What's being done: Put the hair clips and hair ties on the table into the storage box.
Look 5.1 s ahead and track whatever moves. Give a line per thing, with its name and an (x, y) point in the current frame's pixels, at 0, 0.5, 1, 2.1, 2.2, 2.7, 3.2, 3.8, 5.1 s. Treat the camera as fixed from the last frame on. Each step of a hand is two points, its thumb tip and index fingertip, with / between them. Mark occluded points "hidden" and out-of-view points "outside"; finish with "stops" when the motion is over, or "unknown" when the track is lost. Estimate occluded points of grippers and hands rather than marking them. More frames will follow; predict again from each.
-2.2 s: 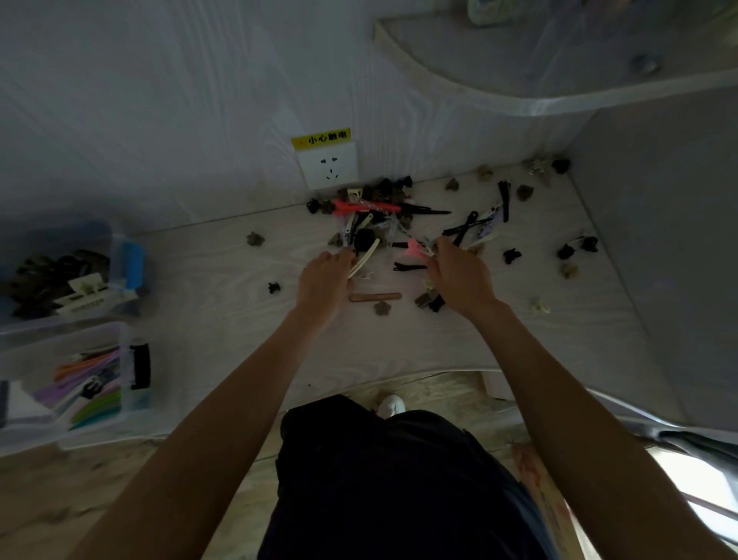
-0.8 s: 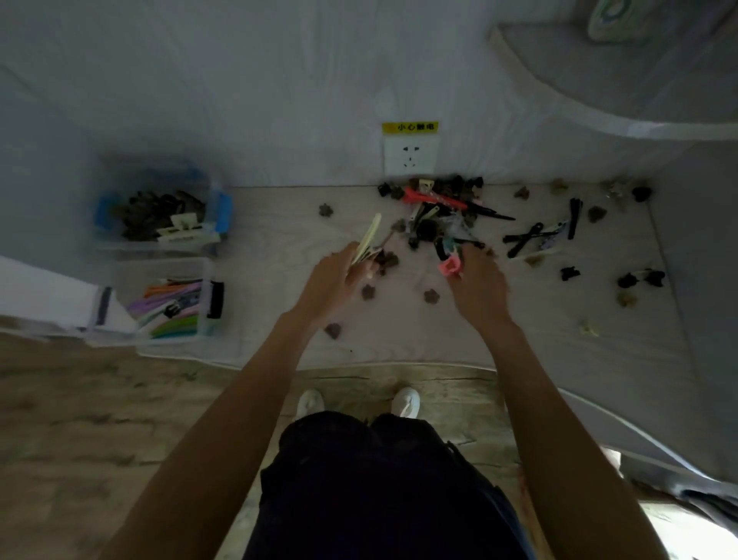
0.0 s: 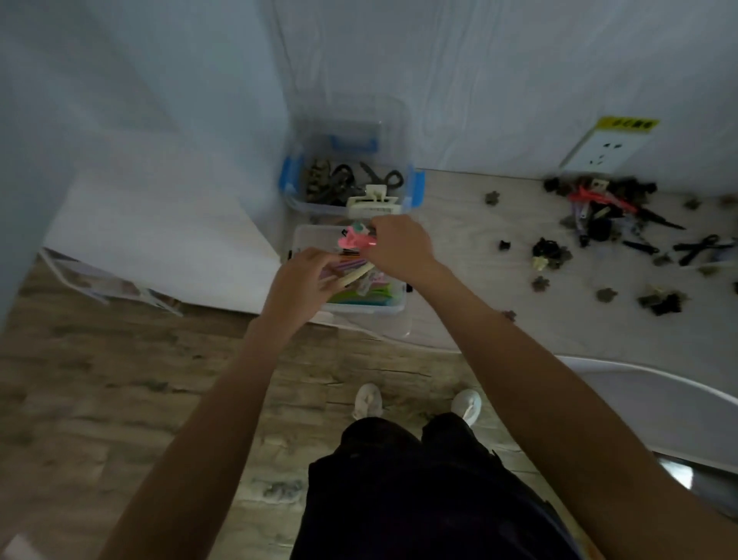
cream long hair clip: (352, 275) (357, 293) stops
pink long hair clip: (356, 240) (368, 260) (346, 260) stops
black hair clip: hidden hidden hidden (571, 222) (571, 222) (599, 208) (583, 219) (567, 200) hidden
black pointed hair clip: (641, 246) (641, 246) (641, 246) (643, 241) (639, 245) (638, 238) (645, 243) (651, 239) (348, 271)
left hand: (340, 279)/(338, 257) (365, 253)/(360, 244) (590, 248)/(582, 224) (569, 230)/(561, 219) (570, 226)/(561, 217) (591, 214)/(591, 201) (579, 227)/(578, 203) (567, 202)/(553, 204) (457, 240)/(461, 228)
right hand: (354, 236)/(370, 242) (398, 265)/(389, 250) (673, 288)/(668, 272) (658, 253)/(656, 244) (657, 250)/(656, 248) (644, 251)/(651, 234) (648, 242)/(651, 241) (641, 236)/(650, 247) (521, 258)/(519, 248)

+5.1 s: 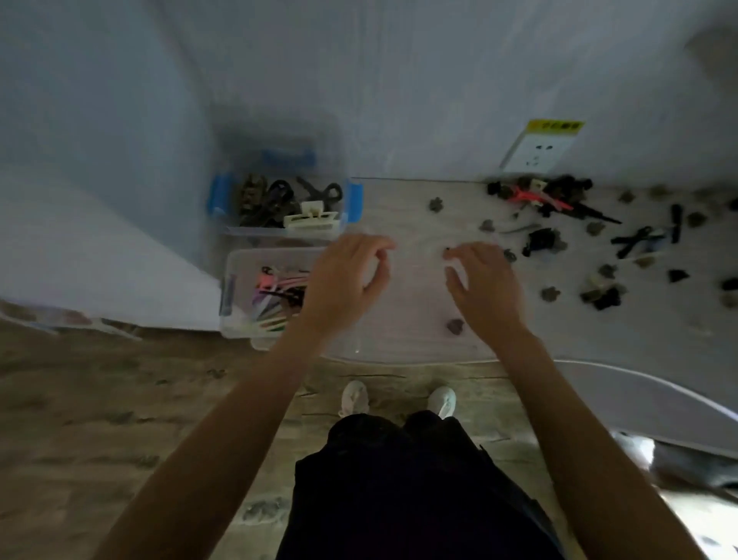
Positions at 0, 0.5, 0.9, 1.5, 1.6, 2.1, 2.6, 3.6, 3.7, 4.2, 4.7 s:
red long hair clip: (540, 199) (540, 199) (540, 199) (525, 218) (524, 215) (506, 218) (524, 206) (531, 210) (533, 213) (524, 196) (426, 215)
black long hair clip: (595, 214) (595, 214) (595, 214) (596, 213) (552, 230) (546, 232) (550, 230) (558, 234) (556, 233) (569, 214) (511, 252)
left hand: (384, 259)/(388, 246) (517, 242)/(520, 221) (513, 223)/(510, 221) (517, 219)/(513, 213) (512, 224)/(506, 215) (500, 223)/(489, 215) (514, 211)/(513, 199) (518, 209)/(518, 194) (510, 213)/(514, 203) (513, 195)/(510, 185) (430, 238)/(421, 231)
right hand: (454, 269)/(452, 258) (535, 266)/(537, 266) (587, 230)/(581, 221) (564, 218)/(559, 213) (583, 213)/(579, 208) (587, 225)/(584, 224) (589, 221)/(579, 218) (557, 230)/(558, 218) (558, 229)/(559, 220) (578, 226)/(575, 233) (517, 258)/(516, 274)

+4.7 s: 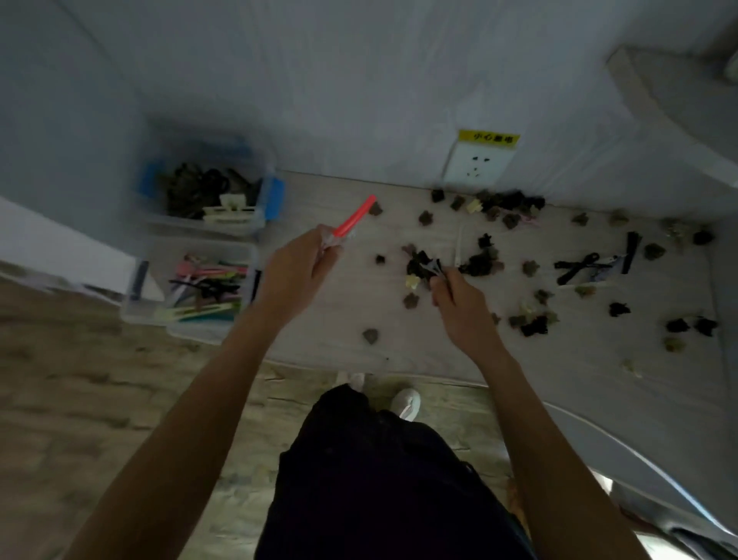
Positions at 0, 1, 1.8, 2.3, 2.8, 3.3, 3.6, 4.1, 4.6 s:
red long hair clip: (352, 221) (208, 290) stops
black long hair clip: (434, 269) (202, 254) stops
thin white hair clip: (458, 245) (458, 245) (458, 245) (460, 255) (455, 236) (504, 255) (531, 267) (574, 284) (567, 269)
bunch of black long hair clips: (579, 268) (579, 268) (579, 268) (579, 268) (579, 268) (579, 268) (593, 262) (566, 272) (556, 258)
lilac long hair clip: (603, 270) (603, 270) (603, 270) (603, 270) (603, 270) (603, 270) (603, 270) (603, 277) (608, 285)
black flat hair clip: (631, 252) (631, 252) (631, 252) (631, 252) (631, 252) (631, 252) (631, 252) (629, 258) (650, 276)
left hand: (337, 245)/(333, 237) (150, 277)/(153, 259) (422, 250)/(442, 246) (456, 250)/(458, 245) (450, 236)/(448, 232) (561, 286)/(554, 274) (585, 294)/(585, 257) (562, 274)/(559, 261) (547, 266)/(546, 254)
right hand: (433, 276)/(432, 293) (200, 301)/(186, 288) (484, 286)/(490, 270) (519, 227)/(520, 220) (513, 270)/(506, 263) (644, 351)/(647, 339) (668, 309)/(659, 309) (630, 281)/(625, 275) (656, 294)/(662, 276)

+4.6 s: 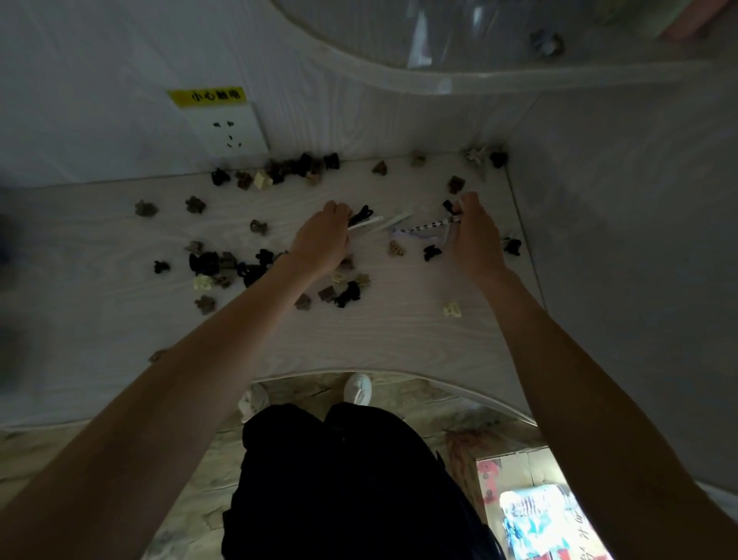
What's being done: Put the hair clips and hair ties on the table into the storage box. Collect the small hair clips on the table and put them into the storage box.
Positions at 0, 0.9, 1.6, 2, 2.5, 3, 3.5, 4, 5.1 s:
thin white hair clip: (366, 224) (389, 224) (333, 223) (151, 234) hidden hidden hidden hidden hidden
bunch of black long hair clips: (361, 215) (385, 214) (319, 226) (133, 248) outside outside hidden hidden hidden
lilac long hair clip: (413, 230) (395, 233) (395, 222) (292, 217) outside outside stops
black flat hair clip: (451, 209) (459, 208) (405, 218) (303, 221) outside outside outside outside hidden
left hand: (346, 226)/(347, 213) (380, 220)/(370, 216) (316, 233)/(308, 231) (126, 260)/(119, 245) outside outside outside (191, 360)/(166, 292) (305, 289)/(283, 249)
right hand: (455, 226)/(458, 206) (461, 211)/(464, 204) (414, 223)/(417, 217) (289, 232)/(297, 241) outside outside outside (292, 346)/(317, 315) (340, 257)/(346, 234)

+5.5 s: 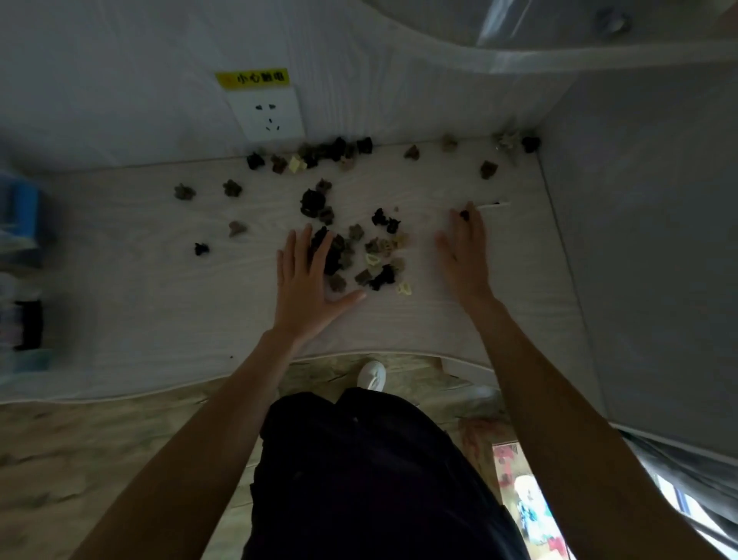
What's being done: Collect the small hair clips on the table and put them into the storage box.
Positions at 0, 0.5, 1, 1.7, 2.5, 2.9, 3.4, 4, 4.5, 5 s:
handful of small claw clips: hidden hidden (330, 267) (330, 267) (326, 268) (322, 261) (319, 259) (2, 172) outside outside
left hand: (363, 289)/(329, 234) (248, 230)/(217, 212) (239, 208)/(222, 183) (310, 202)/(308, 181) (315, 281)/(306, 253) (310, 272)/(307, 247) (306, 263)/(310, 247) outside outside outside
right hand: (439, 234)/(453, 214) (342, 226)/(354, 205) (351, 201)/(354, 171) (319, 201)/(321, 183) (323, 286)/(341, 249) (318, 276)/(330, 245) (313, 269)/(324, 246) outside outside outside

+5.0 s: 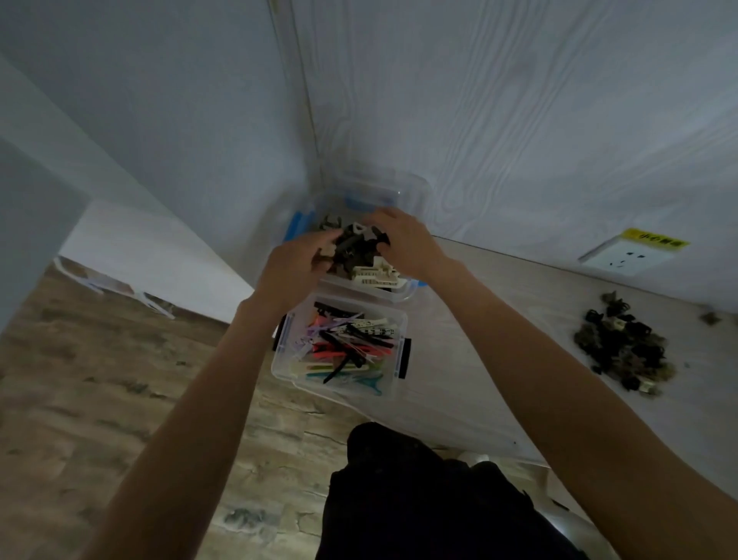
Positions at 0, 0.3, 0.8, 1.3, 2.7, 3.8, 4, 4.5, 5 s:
handful of small claw clips: (353, 246) (371, 245) (371, 245) (371, 245) (371, 245) hidden hidden hidden hidden
handful of small claw clips: (620, 352) (620, 352) (620, 352) (614, 360) (552, 326) (364, 228) (372, 242) stops
left hand: (328, 262)/(338, 232) (355, 249)/(348, 236) (574, 349)/(582, 299) (603, 380)/(594, 327) (544, 327)/(552, 301) (342, 219)/(348, 198) (357, 217)/(362, 202) (551, 306)/(561, 283) (592, 394)/(601, 312)
right hand: (382, 242)/(365, 220) (414, 257)/(399, 237) (632, 390)/(659, 371) (608, 380)/(659, 361) (548, 334)/(557, 310) (395, 222)/(376, 200) (403, 232)/(383, 211) (591, 347)/(591, 328) (621, 371)/(667, 331)

